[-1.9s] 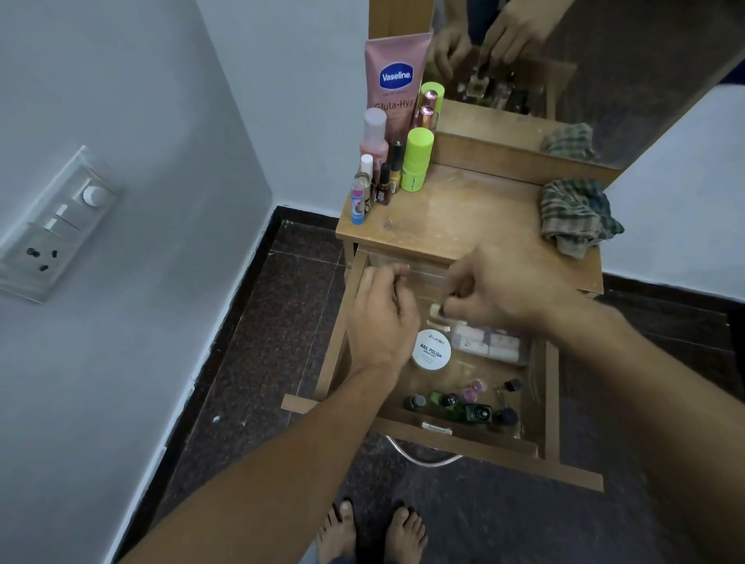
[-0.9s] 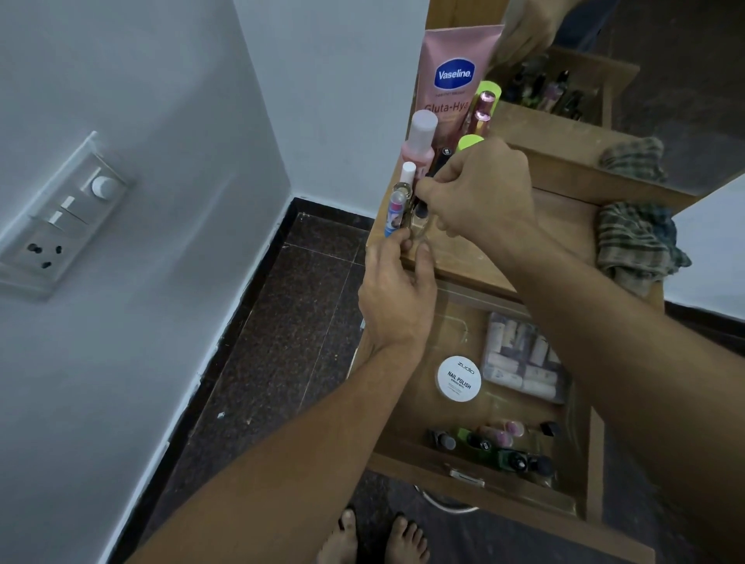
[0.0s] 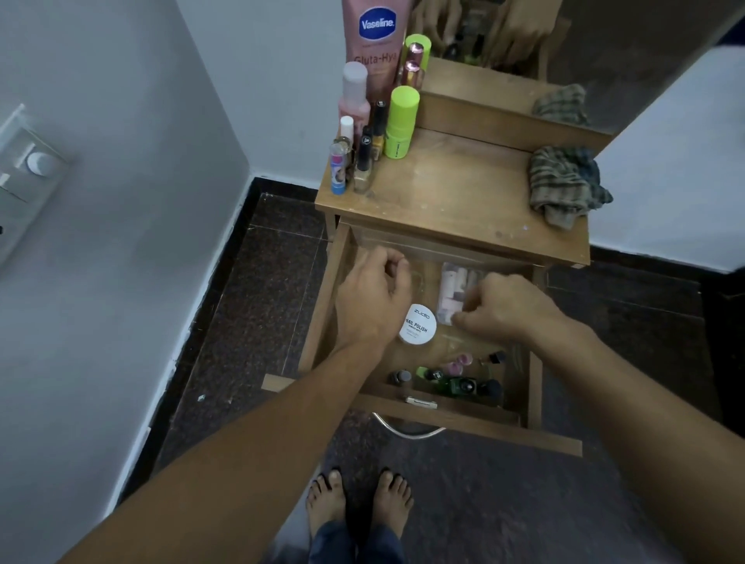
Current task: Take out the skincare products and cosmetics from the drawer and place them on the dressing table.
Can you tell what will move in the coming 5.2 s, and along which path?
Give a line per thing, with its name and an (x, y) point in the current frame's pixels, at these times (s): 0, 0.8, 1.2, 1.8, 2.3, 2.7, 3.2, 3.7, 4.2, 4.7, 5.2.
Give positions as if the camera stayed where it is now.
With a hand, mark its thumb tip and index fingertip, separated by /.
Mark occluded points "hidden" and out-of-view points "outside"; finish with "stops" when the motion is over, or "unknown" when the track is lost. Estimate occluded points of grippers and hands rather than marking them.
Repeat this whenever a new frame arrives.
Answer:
yellow lip balm with pink top: (452, 369) (445, 313) (386, 204) (356, 194) (360, 180) stops
red lip balm with pink top: (463, 359) (463, 359) (463, 359) (463, 359) (463, 359) (463, 359) (455, 306) (446, 247) (405, 160) (390, 142) (390, 146)
left hand: (401, 261)/(400, 268) (412, 271)/(410, 268) (400, 212)/(381, 199) (368, 195)/(351, 194) (374, 203)/(350, 198) (396, 267)/(395, 278) (415, 272)/(414, 289) (453, 258)/(447, 235) (424, 207)/(397, 186) (414, 204)/(394, 184) (415, 209)/(397, 185)
right hand: (454, 319)/(466, 321) (456, 310)/(471, 304) (401, 185)/(410, 176) (360, 165)/(361, 150) (406, 202)/(422, 191) (453, 358)/(455, 340) (441, 367)/(457, 359) (461, 217)/(460, 224) (407, 138)/(410, 140) (391, 121)/(397, 120) (387, 127)/(403, 128)

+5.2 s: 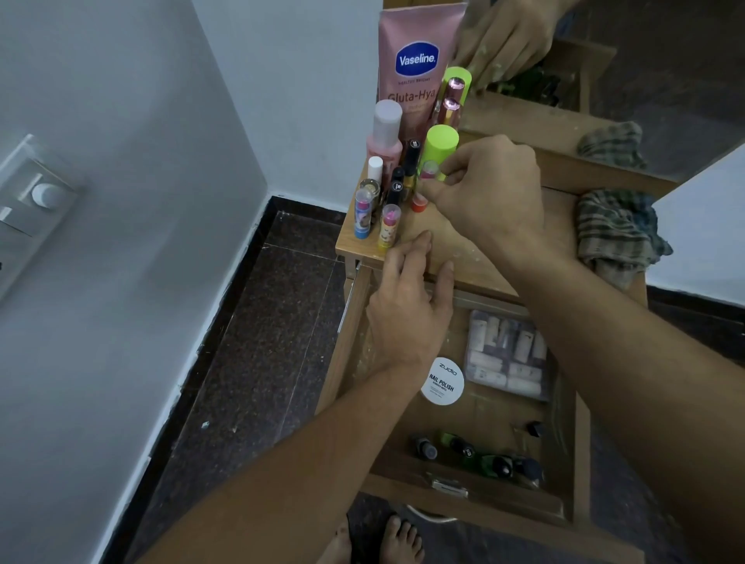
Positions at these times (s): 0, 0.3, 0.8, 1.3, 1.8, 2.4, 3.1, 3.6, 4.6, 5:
lime green nail polish bottle: (456, 445) (456, 445) (456, 445) (461, 427) (441, 267) (410, 213) (413, 196) stops
small blue spray bottle: (424, 448) (424, 448) (424, 448) (424, 448) (424, 448) (424, 448) (424, 448) (424, 448) (405, 240) (404, 236)
left hand: (449, 260)/(429, 232) (420, 267)/(420, 253) (423, 328)/(429, 324) (417, 328)/(421, 323) (417, 289)/(421, 272) (401, 282)/(406, 268) (398, 304)/(404, 288) (405, 326)/(409, 311) (402, 267)/(391, 257) (400, 260)/(387, 252)
right hand: (422, 170)/(439, 171) (462, 243)/(465, 238) (480, 463)/(486, 462) (474, 433)/(480, 431) (459, 249)/(464, 257) (416, 179)/(423, 183) (478, 271)/(462, 261) (443, 464)/(421, 450) (423, 221)/(416, 209) (418, 215)/(409, 202)

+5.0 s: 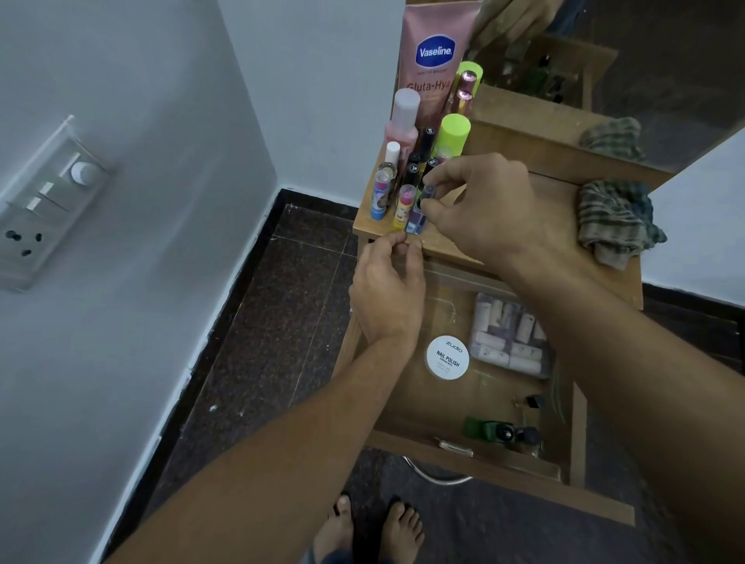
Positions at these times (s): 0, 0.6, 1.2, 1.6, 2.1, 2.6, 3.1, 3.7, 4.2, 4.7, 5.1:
green glass perfume bottle: (489, 431) (489, 431) (492, 430) (490, 429) (496, 208) (477, 156) (476, 151) (473, 148) stops
left hand: (414, 238)/(402, 231) (427, 271)/(420, 263) (467, 307)/(458, 296) (454, 302)/(450, 294) (440, 276)/(443, 270) (421, 266)/(425, 260) (418, 268)/(422, 264) (428, 265)/(429, 260) (437, 269)/(437, 266) (484, 311)/(482, 312) (487, 327)/(484, 329)
right hand: (433, 195)/(425, 183) (488, 320)/(484, 313) (517, 436)/(497, 426) (502, 441)/(504, 424) (519, 194)/(515, 189) (490, 126)/(489, 134) (484, 112)/(488, 122) (481, 115)/(484, 119) (482, 129)/(502, 122) (542, 360)/(535, 349) (531, 404)/(529, 383)

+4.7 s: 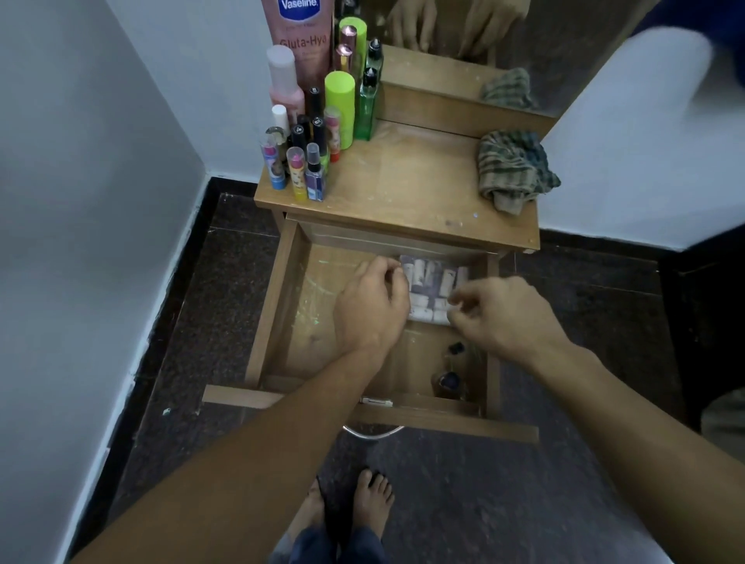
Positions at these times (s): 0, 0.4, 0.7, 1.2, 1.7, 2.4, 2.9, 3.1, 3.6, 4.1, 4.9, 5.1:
slim peach bottle with black cap: (453, 351) (455, 348) (457, 346) (385, 167) (356, 135) (360, 124) stops
round clear bottle with black cap: (448, 383) (448, 383) (448, 383) (448, 383) (448, 383) (448, 383) (448, 383) (447, 381) (422, 282) (358, 146) (352, 140) (352, 140)
left hand: (395, 269)/(396, 271) (400, 284)/(400, 286) (388, 281)/(389, 285) (376, 227)/(380, 222) (345, 224)/(350, 224) (349, 233)/(353, 232) (366, 261)/(371, 264) (371, 267)/(375, 271) (367, 257)/(372, 256) (350, 246)/(355, 240) (344, 255)/(345, 249) (347, 284)/(350, 276)
right hand: (450, 307)/(447, 299) (447, 350)/(447, 332) (450, 347)/(448, 339) (381, 163)/(389, 162) (360, 122)/(370, 118) (387, 156)/(394, 155) (441, 383)/(446, 363) (453, 386)/(449, 367) (416, 282)/(433, 288) (347, 144)/(361, 144) (362, 156)/(374, 161) (394, 225)/(392, 220)

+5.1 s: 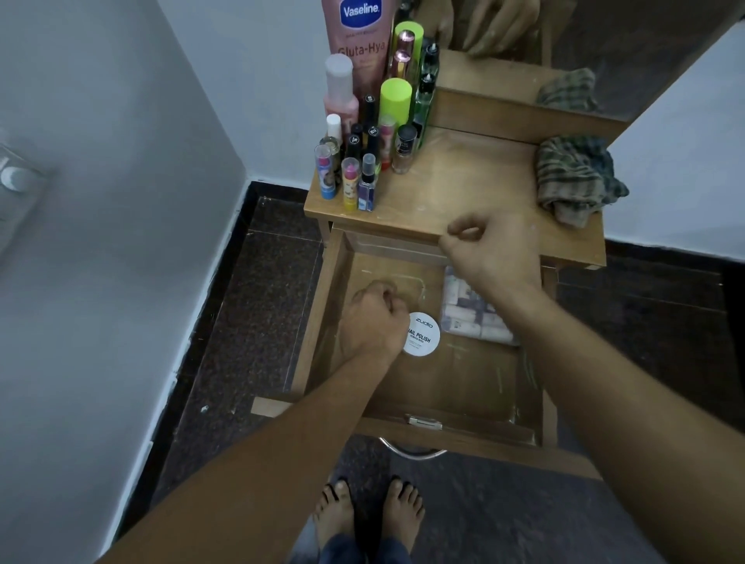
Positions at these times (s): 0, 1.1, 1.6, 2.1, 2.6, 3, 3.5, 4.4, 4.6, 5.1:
round white nail polish remover tub: (419, 334) (420, 271) (408, 208) (398, 200) stops
clear plastic box of false nails: (475, 310) (475, 310) (475, 310) (475, 310) (475, 310) (490, 305) (485, 302) (475, 318) (494, 289) (495, 224)
left hand: (392, 296)/(394, 287) (402, 261)/(399, 253) (405, 221)/(388, 209) (399, 227)/(377, 228) (426, 310)/(423, 294) (447, 310)/(444, 300) (449, 293)/(444, 289) (428, 312)/(424, 296) (443, 285)/(438, 266) (478, 256)/(469, 215)
right hand: (447, 237)/(444, 231) (435, 268)/(438, 275) (421, 199)/(423, 206) (411, 186)/(421, 199) (496, 308)/(496, 303) (485, 308)/(481, 316) (489, 307)/(480, 320) (500, 354)/(503, 354) (520, 328)/(525, 324) (530, 256)/(542, 262)

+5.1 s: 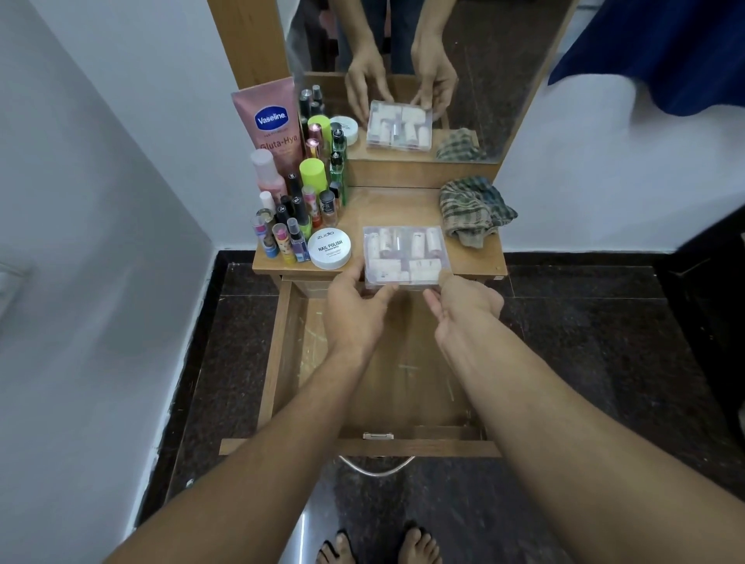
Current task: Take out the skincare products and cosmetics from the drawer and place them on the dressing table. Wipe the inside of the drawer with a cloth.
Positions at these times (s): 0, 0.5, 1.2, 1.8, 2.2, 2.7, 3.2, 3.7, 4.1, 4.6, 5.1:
clear plastic box of false nails: (405, 256) (407, 247) (404, 214) stops
green checked cloth: (474, 209) (474, 209) (474, 209) (477, 199) (477, 209) (428, 335) (446, 302) (453, 308) (458, 368) (412, 383) (433, 313)
left hand: (396, 284)/(383, 252) (390, 271)/(370, 255) (373, 234)/(370, 222) (403, 273)/(401, 271) (391, 307)/(390, 307) (355, 392)/(350, 403) (347, 388)/(340, 413) (345, 388)/(334, 413) (340, 386)/(333, 414) (308, 363)/(300, 364) (276, 373)/(270, 353)
right hand: (442, 277)/(449, 280) (425, 271)/(447, 259) (423, 236)/(432, 231) (453, 222)/(448, 200) (470, 235)/(459, 230) (458, 400)/(428, 366) (438, 333)/(440, 316) (444, 352)/(440, 324) (440, 409)/(453, 405) (417, 364)/(398, 371) (430, 311)/(445, 304)

